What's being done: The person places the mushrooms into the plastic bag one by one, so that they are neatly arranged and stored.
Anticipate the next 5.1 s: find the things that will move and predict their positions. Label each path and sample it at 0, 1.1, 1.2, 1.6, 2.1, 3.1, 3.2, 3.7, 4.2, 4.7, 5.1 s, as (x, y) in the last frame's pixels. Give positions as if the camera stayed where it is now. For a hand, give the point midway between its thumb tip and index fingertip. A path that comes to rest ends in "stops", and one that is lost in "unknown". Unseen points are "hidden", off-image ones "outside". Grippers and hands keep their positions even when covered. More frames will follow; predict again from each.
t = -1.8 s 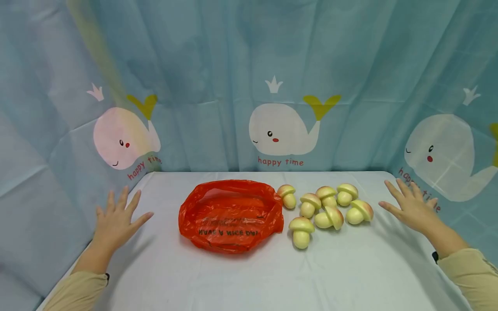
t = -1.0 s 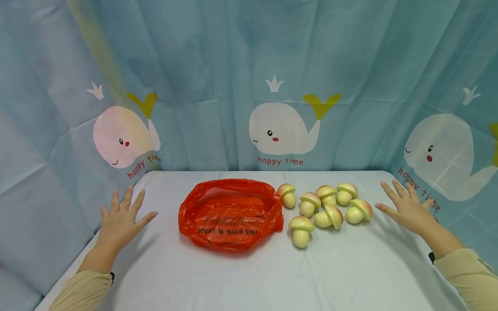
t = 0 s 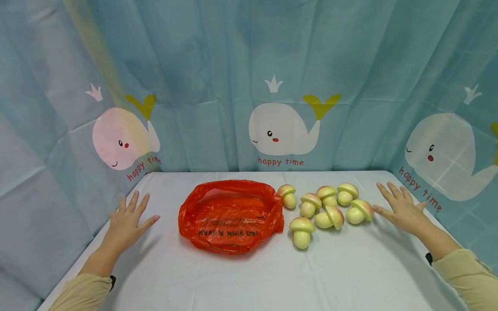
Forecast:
pale yellow toy mushroom: (359, 212) (359, 212) (359, 212) (359, 212) (358, 211) (353, 192) (351, 190) (334, 185) (320, 181) (306, 177) (296, 175)
left hand: (146, 206) (174, 205) (176, 207) (182, 212) stops
right hand: (374, 193) (359, 204) (358, 205) (355, 206) (354, 204) (350, 187) (347, 185) (331, 178) (315, 174) (302, 172) (290, 170)

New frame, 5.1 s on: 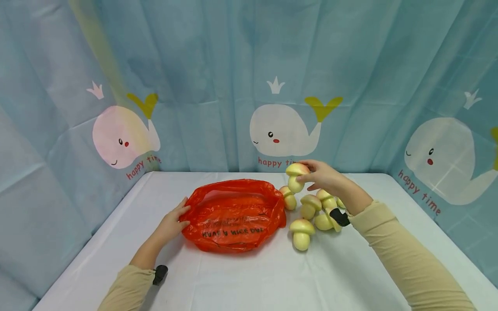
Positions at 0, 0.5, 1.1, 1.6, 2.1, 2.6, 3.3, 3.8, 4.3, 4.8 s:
pale yellow toy mushroom: (297, 176) (287, 174) (274, 174) (262, 175) (253, 174) (243, 175) (233, 190) (220, 200) (217, 201) (215, 200)
right hand: (291, 171) (282, 168) (267, 169) (255, 170) (245, 169) (236, 176) (228, 193) (218, 202) (214, 204) (213, 203)

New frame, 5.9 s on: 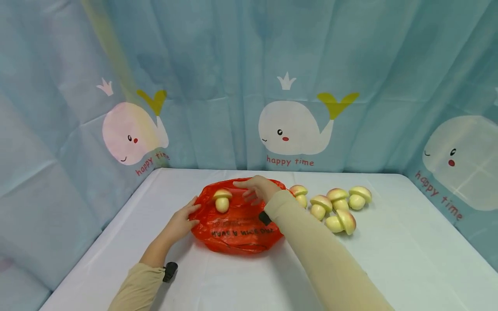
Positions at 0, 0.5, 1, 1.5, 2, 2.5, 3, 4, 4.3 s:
pale yellow toy mushroom: (311, 236) (311, 236) (311, 236) (311, 236) (311, 236) (311, 236) (311, 236) (308, 216) (306, 201)
right hand: (235, 187) (261, 179) (280, 176) (296, 182) (305, 201) (307, 225) (304, 230) (299, 210) (299, 192)

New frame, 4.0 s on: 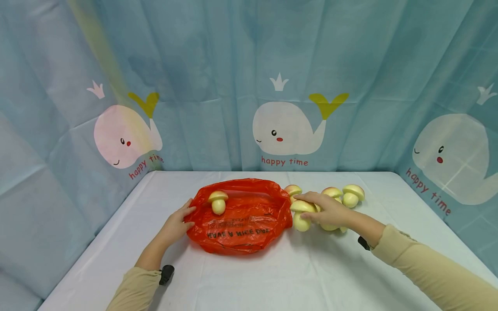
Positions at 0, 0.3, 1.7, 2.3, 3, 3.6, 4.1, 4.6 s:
pale yellow toy mushroom: (303, 215) (300, 200) (267, 182) (248, 190) (241, 196) (240, 198) stops
right hand: (294, 210) (294, 192) (260, 177) (242, 189) (238, 197) (236, 199) stops

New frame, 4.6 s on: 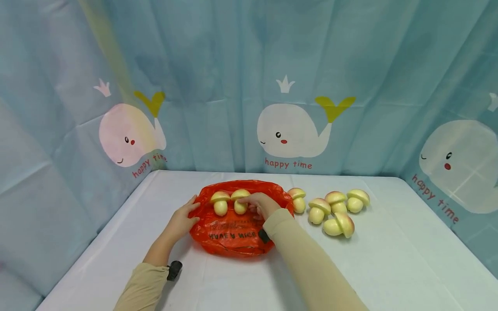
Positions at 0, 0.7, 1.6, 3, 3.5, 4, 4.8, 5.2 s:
right hand: (237, 203) (237, 203) (239, 202) (296, 186) (268, 185) (248, 194) (238, 199) (238, 197)

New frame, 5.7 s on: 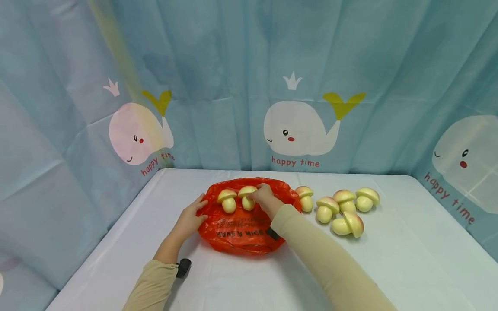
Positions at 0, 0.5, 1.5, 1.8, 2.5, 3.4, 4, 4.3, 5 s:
right hand: (247, 193) (234, 192) (218, 200) (228, 193) (238, 199) (270, 186) (315, 189) (330, 193) (347, 211)

